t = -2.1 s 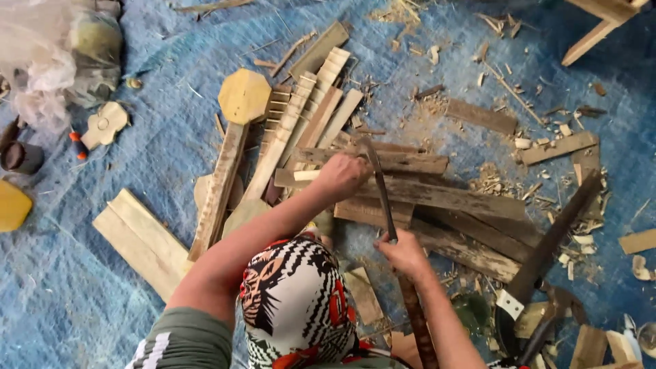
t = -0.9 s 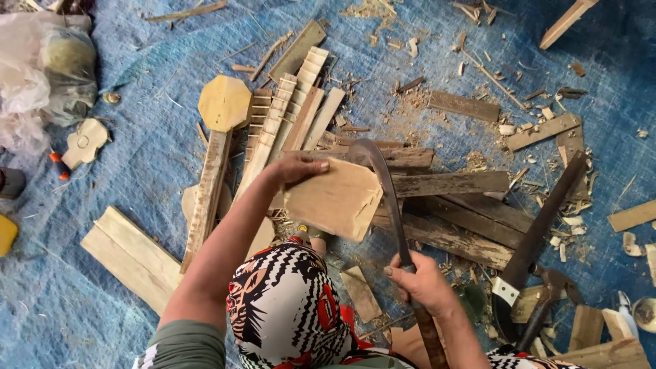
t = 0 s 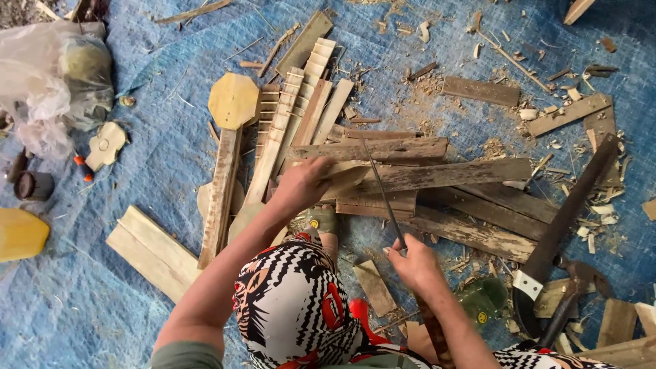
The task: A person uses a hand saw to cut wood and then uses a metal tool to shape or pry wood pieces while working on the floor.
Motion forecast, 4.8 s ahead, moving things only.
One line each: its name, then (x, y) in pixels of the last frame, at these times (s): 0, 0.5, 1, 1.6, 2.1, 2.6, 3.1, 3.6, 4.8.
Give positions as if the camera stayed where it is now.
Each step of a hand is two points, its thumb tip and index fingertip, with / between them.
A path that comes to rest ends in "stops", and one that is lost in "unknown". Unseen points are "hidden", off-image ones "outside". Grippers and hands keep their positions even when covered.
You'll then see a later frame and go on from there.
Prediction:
curved billhook with wooden handle: (400, 238) (420, 227) (404, 229) (405, 227) (413, 218) (408, 224) (408, 224) (422, 217) (405, 216)
small pale wooden board with cut corners: (336, 179) (354, 169) (341, 167) (335, 169) (335, 166) (339, 165) (337, 166) (346, 166) (337, 157)
left hand: (335, 184)/(333, 162) (366, 163)/(358, 157) (359, 173)/(351, 161) (364, 166)/(358, 157) stops
right hand: (391, 253)/(395, 255) (401, 242)/(408, 245) (392, 247)/(397, 251) (393, 243)/(401, 244) (393, 247)/(401, 244) (394, 241)/(398, 242) (393, 241)/(400, 241) (394, 247)/(405, 242) (392, 238)/(395, 237)

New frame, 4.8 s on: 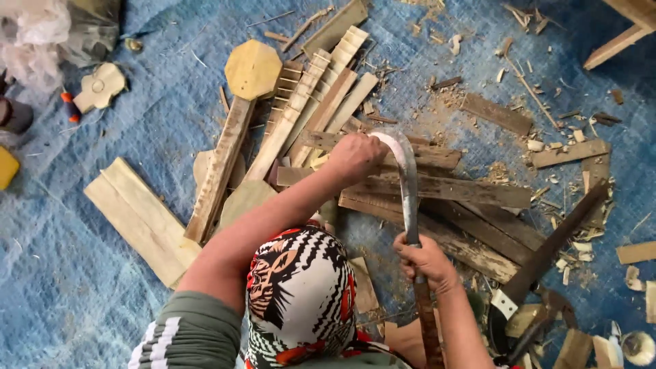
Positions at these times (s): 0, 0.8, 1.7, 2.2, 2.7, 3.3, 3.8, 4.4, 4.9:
curved billhook with wooden handle: (412, 232) (410, 234) (408, 236) (406, 240) (435, 233) (413, 242) (424, 235) (417, 235) (446, 232)
small pale wooden board with cut corners: (351, 164) (350, 166) (352, 170) (348, 173) (352, 172) (357, 175) (363, 171) (366, 166) (366, 172)
left hand: (378, 177)/(373, 163) (384, 173)/(375, 161) (382, 179)/(374, 164) (378, 177)/(375, 162) (380, 175)/(362, 163) (380, 182)/(371, 166) (380, 178)/(375, 160) (382, 170)/(375, 162) (392, 174)/(371, 165)
right hand: (397, 251)/(398, 250) (397, 250)/(398, 250) (392, 249)/(396, 251) (392, 250)/(396, 251) (409, 261)/(413, 260) (394, 259)/(399, 261) (403, 260)/(410, 258) (398, 252)/(403, 254) (415, 256)/(421, 256)

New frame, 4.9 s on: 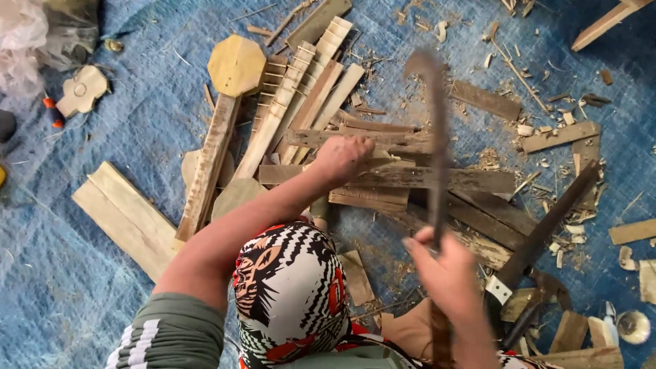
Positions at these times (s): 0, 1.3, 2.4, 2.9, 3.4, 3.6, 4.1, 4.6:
curved billhook with wooden handle: (438, 220) (408, 228) (434, 226) (407, 231) (433, 226) (406, 229) (441, 223) (406, 226)
left hand: (383, 164)/(362, 155) (375, 173)/(369, 154) (374, 165)/(362, 150) (376, 163)/(363, 148) (381, 158)/(358, 147) (376, 161)/(363, 146) stops
right hand: (407, 246)/(413, 245) (393, 240)/(395, 240) (404, 255)/(412, 251) (391, 247)/(395, 249) (402, 253)/(409, 253) (388, 247)/(394, 247) (409, 254)/(414, 249) (392, 243)/(395, 245)

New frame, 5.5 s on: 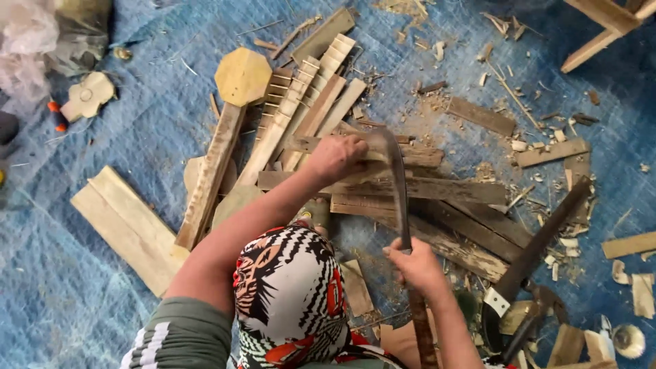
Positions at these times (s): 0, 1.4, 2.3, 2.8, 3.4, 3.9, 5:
curved billhook with wooden handle: (405, 236) (422, 228) (426, 231) (401, 235) (401, 232) (430, 229) (401, 225)
left hand: (366, 167)/(357, 152) (369, 162)/(361, 151) (381, 162)/(360, 153) (370, 166)/(364, 151) (372, 169)/(366, 151) (376, 161)/(353, 149) (351, 165)/(343, 147)
right hand: (387, 251)/(393, 251) (400, 253)/(404, 252) (401, 258)/(406, 257) (385, 249)/(390, 251) (387, 251)/(390, 252) (400, 251)/(404, 253) (389, 240)/(394, 242)

